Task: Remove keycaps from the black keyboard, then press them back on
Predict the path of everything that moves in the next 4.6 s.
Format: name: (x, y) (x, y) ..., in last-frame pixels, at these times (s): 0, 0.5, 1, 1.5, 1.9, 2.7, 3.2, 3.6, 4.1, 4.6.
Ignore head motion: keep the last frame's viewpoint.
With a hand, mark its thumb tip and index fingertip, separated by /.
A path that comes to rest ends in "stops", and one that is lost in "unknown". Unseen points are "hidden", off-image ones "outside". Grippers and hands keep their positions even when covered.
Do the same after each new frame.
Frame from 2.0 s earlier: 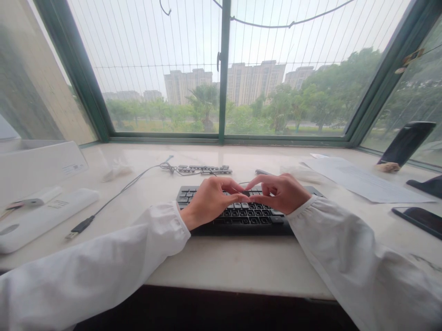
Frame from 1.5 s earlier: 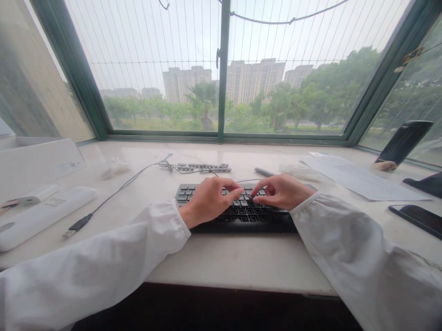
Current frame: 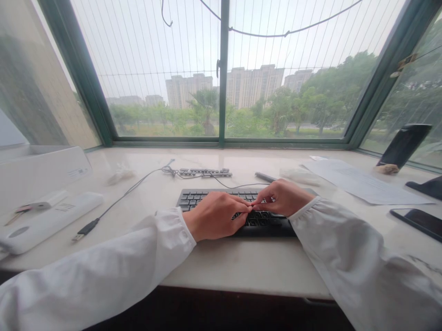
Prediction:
small black keycap: hidden hidden hidden hidden hidden hidden (224, 170) (222, 165) (220, 159) (232, 171)
left hand: (247, 214)/(253, 215) (248, 216)/(242, 220) (245, 202)/(249, 202) (235, 188)/(238, 188) (227, 178)/(228, 177) (224, 160)/(223, 161) (222, 168)/(223, 168) (222, 167)/(222, 167) (224, 160)/(221, 159) (238, 172)/(239, 170)
right hand: (254, 207)/(255, 207) (255, 207)/(257, 208) (254, 193)/(254, 195) (251, 201)/(250, 202) (250, 203)/(248, 202) (252, 189)/(249, 188) (253, 189)/(249, 185) (253, 189)/(250, 185) (255, 187)/(251, 186) (261, 182)/(259, 183)

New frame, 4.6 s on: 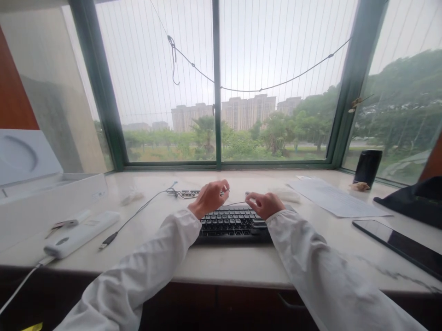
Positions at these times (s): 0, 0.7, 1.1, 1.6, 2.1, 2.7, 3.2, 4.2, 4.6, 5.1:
small black keycap: (224, 191) (228, 193) (231, 196) (227, 195) (228, 196) (234, 200) (238, 202) (243, 219) stops
left hand: (228, 192)/(229, 190) (231, 195)/(231, 192) (234, 199)/(233, 194) (229, 197)/(230, 194) (231, 198)/(232, 194) (238, 199)/(235, 200) (241, 200)/(238, 202) (241, 208)/(241, 209) (241, 209)/(241, 210) (242, 211)/(243, 213)
right hand: (248, 200)/(247, 201) (251, 199)/(255, 200) (250, 200)/(251, 201) (238, 200)/(237, 193) (240, 202)/(240, 195) (237, 204)/(236, 195) (239, 203)/(238, 196) (245, 222)/(245, 218) stops

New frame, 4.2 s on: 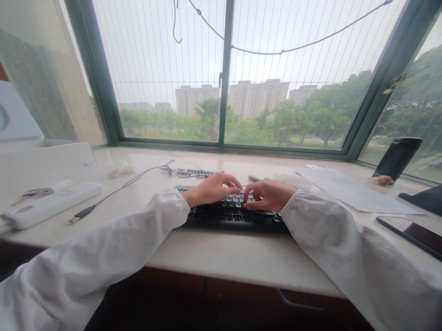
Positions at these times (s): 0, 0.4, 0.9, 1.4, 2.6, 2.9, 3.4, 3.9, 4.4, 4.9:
left hand: (243, 191)/(243, 192) (242, 192)/(242, 193) (244, 194)/(245, 196) (243, 194)/(245, 196) (231, 205)/(242, 210) (234, 205)/(244, 209) (235, 204)/(245, 208) (233, 206)/(243, 210) (238, 208)/(239, 214) (237, 207)/(239, 214)

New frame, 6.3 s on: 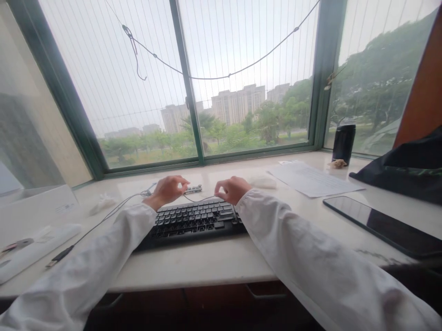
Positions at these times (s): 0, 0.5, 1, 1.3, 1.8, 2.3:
small black keycap: hidden (199, 186) (205, 174) (201, 181) (207, 193) (209, 195)
left hand: (187, 184)/(189, 185) (204, 184)/(198, 185) (209, 174)/(205, 174) (205, 181)/(204, 179) (207, 191)/(210, 193) (208, 193)/(211, 192)
right hand: (216, 195)/(215, 194) (223, 189)/(224, 188) (223, 188)/(224, 188) (212, 197)/(213, 192) stops

